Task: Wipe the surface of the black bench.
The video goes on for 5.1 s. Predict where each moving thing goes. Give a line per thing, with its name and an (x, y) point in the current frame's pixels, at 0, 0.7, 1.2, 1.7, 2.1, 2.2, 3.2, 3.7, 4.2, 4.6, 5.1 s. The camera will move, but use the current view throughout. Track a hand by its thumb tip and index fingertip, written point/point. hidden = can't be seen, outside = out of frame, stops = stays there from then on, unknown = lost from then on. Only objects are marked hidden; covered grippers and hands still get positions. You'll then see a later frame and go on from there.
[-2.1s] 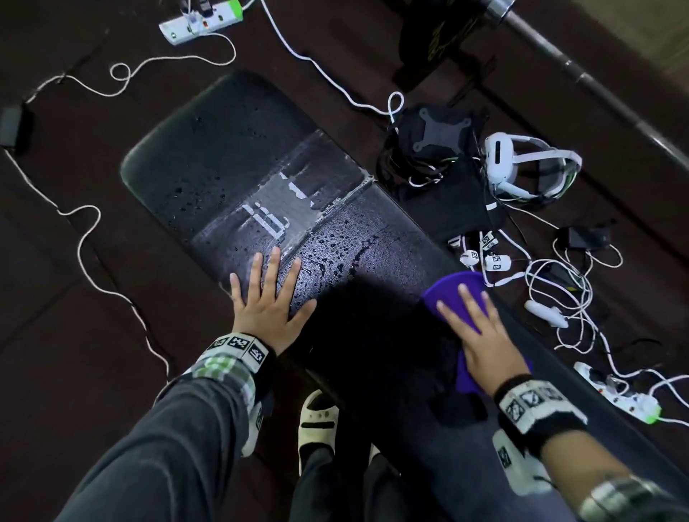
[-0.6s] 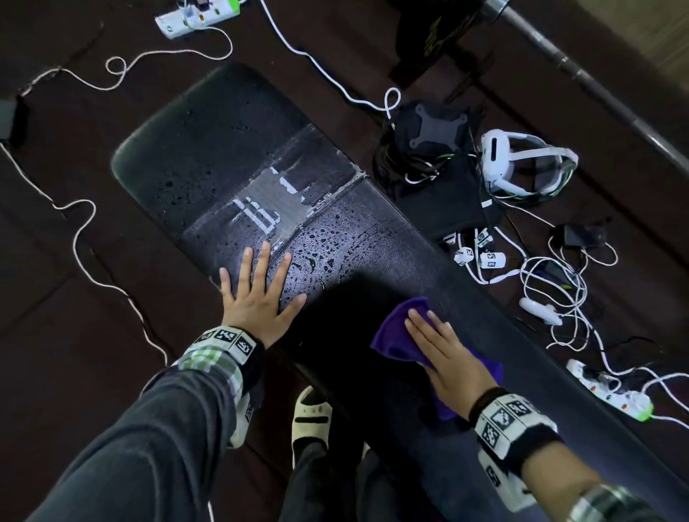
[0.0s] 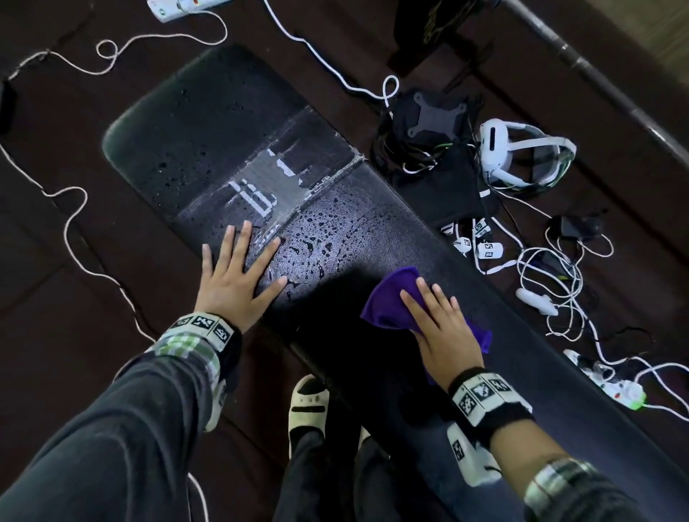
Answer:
purple cloth: (413, 312) (386, 351) (366, 384) (312, 333) (362, 372) (327, 340) (310, 350) (355, 337) (385, 326) (374, 320) (382, 315)
left hand: (284, 280)/(275, 238) (285, 276)/(276, 237) (285, 276)/(275, 236) (279, 278)/(275, 237) (271, 271)/(257, 226) stops
right hand: (414, 329)/(404, 291) (405, 371)/(365, 336) (383, 407)/(339, 382) (312, 361)/(289, 332) (322, 398)/(319, 388) (283, 362)/(283, 353) (315, 372)/(286, 357) (388, 337)/(398, 318) (387, 365)/(388, 326) (387, 358)/(364, 318) (380, 355)/(376, 305)

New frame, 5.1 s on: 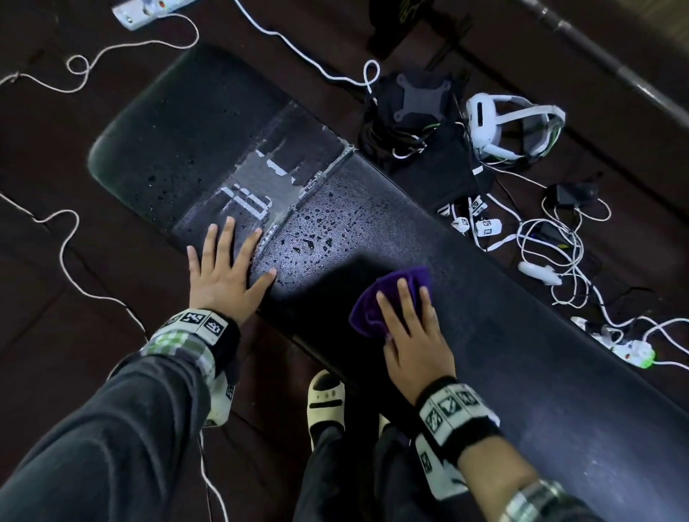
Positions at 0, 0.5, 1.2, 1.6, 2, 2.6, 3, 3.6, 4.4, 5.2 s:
purple cloth: (390, 305) (365, 278) (388, 252) (347, 186) (362, 244) (402, 237) (384, 232) (324, 323) (332, 251) (326, 348)
left hand: (274, 272)/(257, 230) (267, 237)/(249, 198) (264, 233)/(247, 197) (268, 235)/(250, 204) (265, 234)/(247, 199) (266, 233)/(249, 198) (245, 230)/(244, 203) (218, 225)/(217, 188) (218, 227)/(217, 189) (218, 235)/(211, 193)
right hand: (392, 344)/(383, 295) (356, 305)/(345, 278) (379, 276)/(363, 244) (347, 200)/(327, 182) (371, 270)/(335, 240) (399, 263)/(379, 230) (376, 256)/(364, 222) (338, 347)/(301, 310) (333, 281)/(312, 244) (317, 368)/(301, 360)

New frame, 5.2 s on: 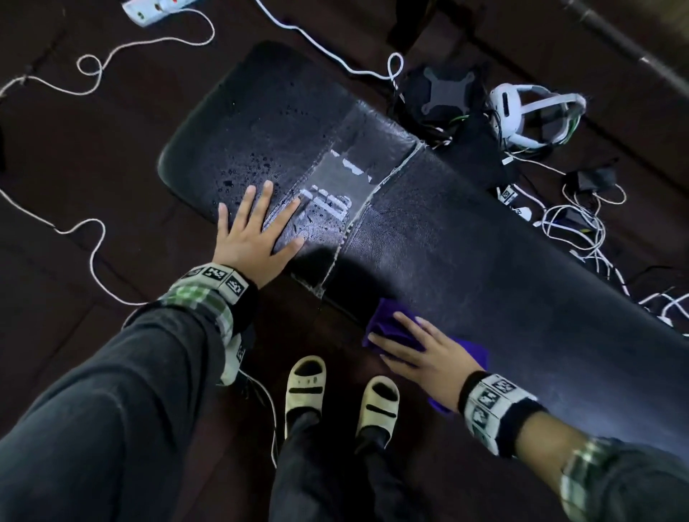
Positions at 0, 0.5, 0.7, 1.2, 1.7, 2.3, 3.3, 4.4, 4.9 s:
purple cloth: (413, 344) (429, 356) (447, 367) (408, 339) (397, 262) (399, 270) (315, 264) (313, 211) (371, 254)
left hand: (301, 238)/(293, 196) (301, 238)/(295, 196) (301, 239)/(294, 196) (301, 239)/(292, 197) (304, 236)/(289, 195) (275, 202)/(261, 163) (244, 199)/(243, 170) (242, 190)/(237, 156) (245, 190)/(239, 155)
right hand: (409, 364)/(386, 358) (420, 377)/(405, 362) (439, 390)/(421, 376) (406, 357)/(379, 351) (393, 282)/(380, 251) (408, 294)/(384, 261) (310, 289)/(276, 272) (314, 229)/(294, 209) (373, 276)/(350, 253)

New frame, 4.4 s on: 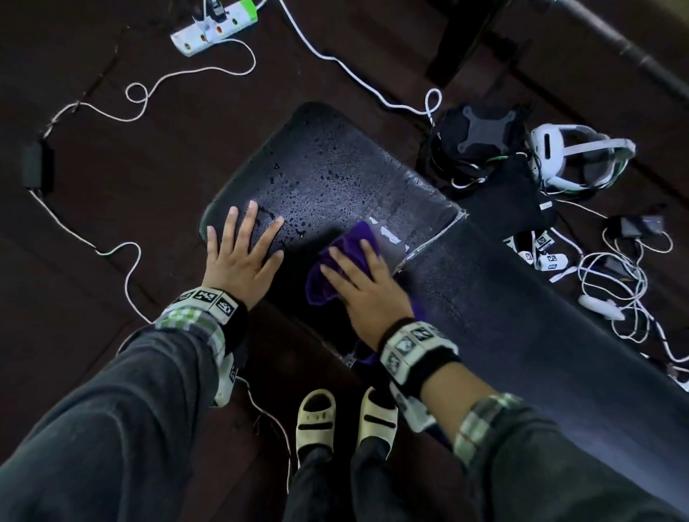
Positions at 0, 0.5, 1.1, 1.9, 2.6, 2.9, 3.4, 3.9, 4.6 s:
purple cloth: (347, 276) (404, 325) (355, 288) (372, 252) (384, 242) (395, 291) (368, 214) (407, 261) (413, 244)
left hand: (279, 254)/(276, 217) (281, 251)/(277, 215) (305, 217)/(295, 173) (306, 215)/(296, 174) (307, 216)/(296, 174) (305, 197)/(292, 158) stops
right hand: (347, 296)/(328, 272) (405, 348)/(382, 322) (355, 306)/(326, 279) (369, 271)/(352, 240) (380, 267)/(368, 231) (381, 320)/(377, 280) (364, 237)/(349, 206) (400, 285)/(387, 245) (402, 270)/(390, 230)

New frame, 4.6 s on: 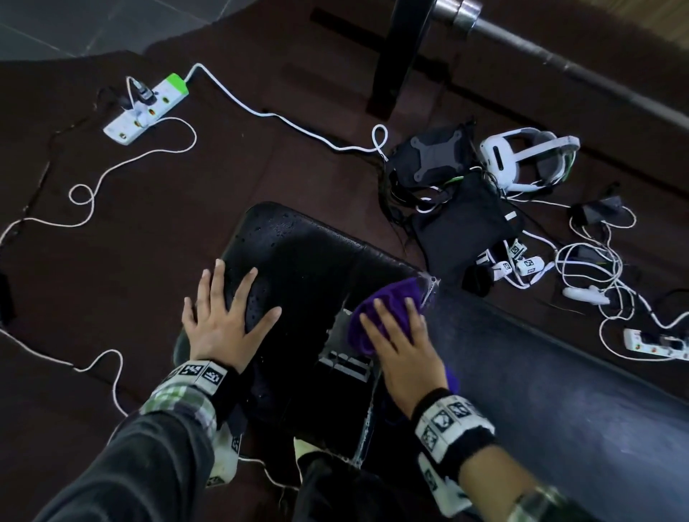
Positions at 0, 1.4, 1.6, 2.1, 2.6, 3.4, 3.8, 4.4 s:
purple cloth: (392, 322) (450, 321) (447, 312) (401, 294) (344, 269) (329, 253) (364, 296) (357, 307)
left hand: (275, 310)/(251, 269) (294, 305)/(226, 257) (295, 306)/(228, 256) (291, 302)/(230, 261) (290, 303)/(227, 257) (231, 304)/(206, 273) stops
right hand: (388, 351)/(367, 313) (459, 289)/(455, 278) (452, 275)/(453, 267) (395, 264)/(388, 249) (332, 228)/(332, 216) (317, 256)/(312, 241) (376, 302)/(339, 287) (371, 313)/(332, 297)

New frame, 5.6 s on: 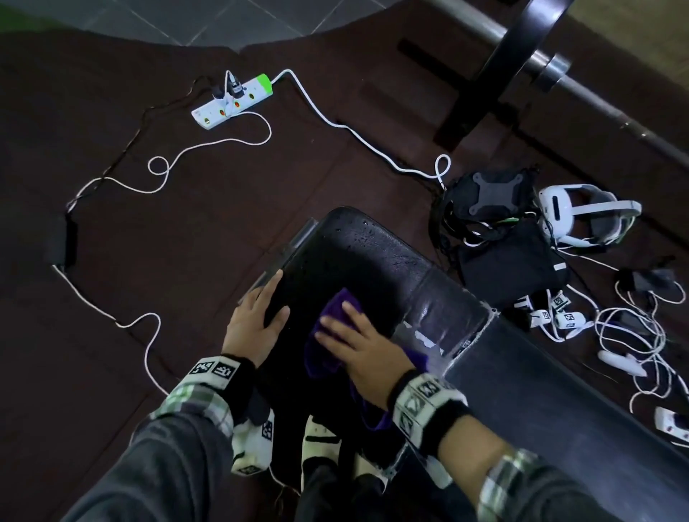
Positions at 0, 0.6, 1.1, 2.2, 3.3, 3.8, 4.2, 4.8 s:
purple cloth: (344, 344) (347, 350) (349, 336) (297, 338) (353, 368) (305, 357) (348, 304) (337, 322)
left hand: (284, 308)/(274, 268) (284, 307)/(275, 269) (285, 307)/(275, 271) (326, 323)/(294, 297) (387, 364)/(361, 328) (329, 352)/(299, 328) (377, 312)/(372, 274) (374, 329)/(362, 292)
right hand: (352, 362)/(320, 336) (352, 368)/(322, 346) (352, 358)/(325, 326) (413, 326)/(418, 280) (414, 325)/(421, 279) (406, 321)/(450, 267) stops

